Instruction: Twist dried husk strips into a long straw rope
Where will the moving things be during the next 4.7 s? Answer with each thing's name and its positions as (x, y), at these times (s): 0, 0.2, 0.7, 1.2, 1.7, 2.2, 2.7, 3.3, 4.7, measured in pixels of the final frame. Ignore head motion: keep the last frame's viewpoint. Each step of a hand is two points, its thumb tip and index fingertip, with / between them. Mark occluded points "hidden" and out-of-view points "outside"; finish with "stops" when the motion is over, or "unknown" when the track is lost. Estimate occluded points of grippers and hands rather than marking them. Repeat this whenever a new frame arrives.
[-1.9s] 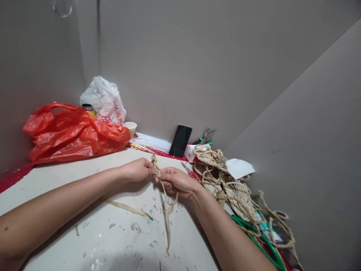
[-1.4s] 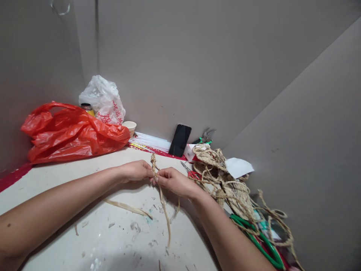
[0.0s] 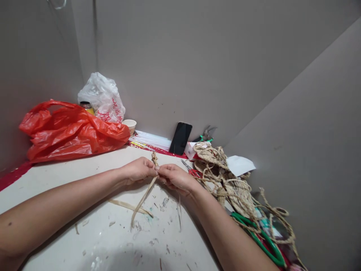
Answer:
dried husk strip: (130, 206) (130, 206) (130, 206) (106, 200) (133, 210) (121, 199) (139, 200) hidden hidden
left hand: (163, 174)/(152, 175) (163, 175)/(152, 177) (155, 170)/(151, 175) (141, 216)/(143, 220) (151, 180)/(151, 181) (160, 175)/(157, 174) (158, 173)/(156, 177) (151, 172)/(149, 178) (150, 170)/(153, 172)
right hand: (154, 167)/(161, 178) (155, 168)/(161, 179) (158, 169)/(163, 176) (161, 169)/(167, 174) (160, 169)/(166, 175) (160, 168)/(165, 174) (159, 168)/(164, 175) (151, 166)/(154, 176) (153, 173)/(153, 173)

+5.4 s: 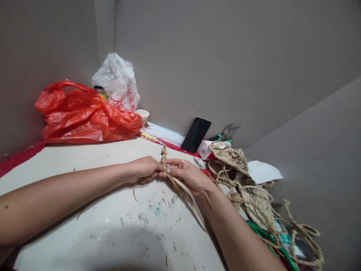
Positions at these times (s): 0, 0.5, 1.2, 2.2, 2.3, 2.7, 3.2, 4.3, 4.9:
left hand: (167, 171)/(162, 176) (167, 172)/(163, 175) (163, 171)/(160, 177) (163, 173)/(155, 175) (163, 173)/(155, 175) (165, 174)/(161, 179) (167, 174)/(156, 176) (159, 172)/(157, 180) (154, 205)/(160, 202)
right hand: (166, 171)/(164, 164) (164, 174)/(163, 164) (165, 174)/(160, 168) (164, 178)/(163, 190) (164, 179)/(162, 189) (156, 203)/(159, 214) (159, 178)/(163, 178) (163, 173)/(167, 181) (160, 173)/(163, 179)

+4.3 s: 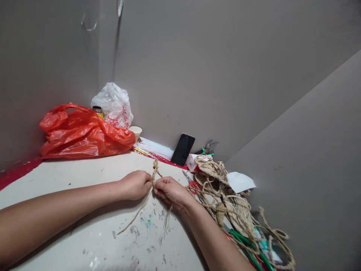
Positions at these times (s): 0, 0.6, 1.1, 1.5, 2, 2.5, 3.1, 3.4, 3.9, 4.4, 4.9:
left hand: (151, 185)/(149, 192) (146, 217)/(152, 214) (157, 182)/(156, 188) (157, 185)/(156, 193) (159, 187)/(154, 192) (156, 187)/(153, 193) (159, 186)/(150, 187) (160, 185)/(149, 186) (162, 187)/(155, 193) (158, 189)/(149, 188) (147, 183)/(144, 185)
right hand: (154, 185)/(158, 193) (152, 185)/(154, 191) (156, 183)/(159, 189) (156, 187)/(157, 195) (154, 190)/(158, 196) (159, 190)/(162, 199) (149, 210)/(151, 221) (160, 179)/(166, 191) (152, 179)/(159, 195) (152, 180)/(161, 193) (154, 181)/(162, 191)

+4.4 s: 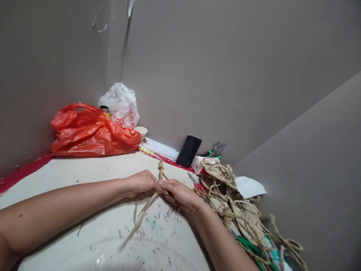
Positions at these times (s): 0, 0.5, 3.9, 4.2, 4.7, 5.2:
red plastic bag: (94, 135) (94, 135) (99, 164) (99, 163) (99, 163) (99, 167)
bunch of dried husk strips: hidden hidden hidden (103, 141) (102, 153) (109, 152)
left hand: (164, 190)/(155, 188) (152, 183)/(150, 185) (103, 137)/(102, 142) (89, 133)/(95, 134) (91, 149)/(92, 149) (103, 152)/(104, 152)

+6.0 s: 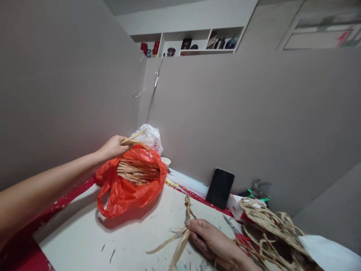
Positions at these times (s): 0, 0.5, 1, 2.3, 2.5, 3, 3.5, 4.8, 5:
red plastic bag: (131, 185) (131, 185) (133, 165) stops
bunch of dried husk strips: (131, 141) (143, 242) (139, 154) (151, 213) (145, 218) (149, 222) (154, 214) (144, 233) (144, 233)
left hand: (132, 148)/(131, 150) (125, 233)/(129, 233) (134, 159)/(137, 156) (134, 217)/(140, 213) (131, 221)/(144, 206) (146, 214)/(147, 216) (149, 204)/(150, 206) (155, 198)/(151, 201) (160, 203)/(153, 202)

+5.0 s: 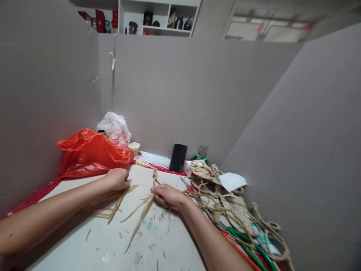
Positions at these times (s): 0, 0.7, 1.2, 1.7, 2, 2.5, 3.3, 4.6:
dried husk strip: (118, 204) (137, 197) (143, 208) (135, 204) (145, 208) (147, 211) (145, 215) (142, 217)
left hand: (131, 183)/(125, 184) (148, 183)/(144, 182) (147, 191)/(143, 188) (149, 186)/(143, 187) (149, 190)/(149, 189) (152, 193)/(147, 191) (152, 193)/(148, 189) (152, 193)/(148, 192)

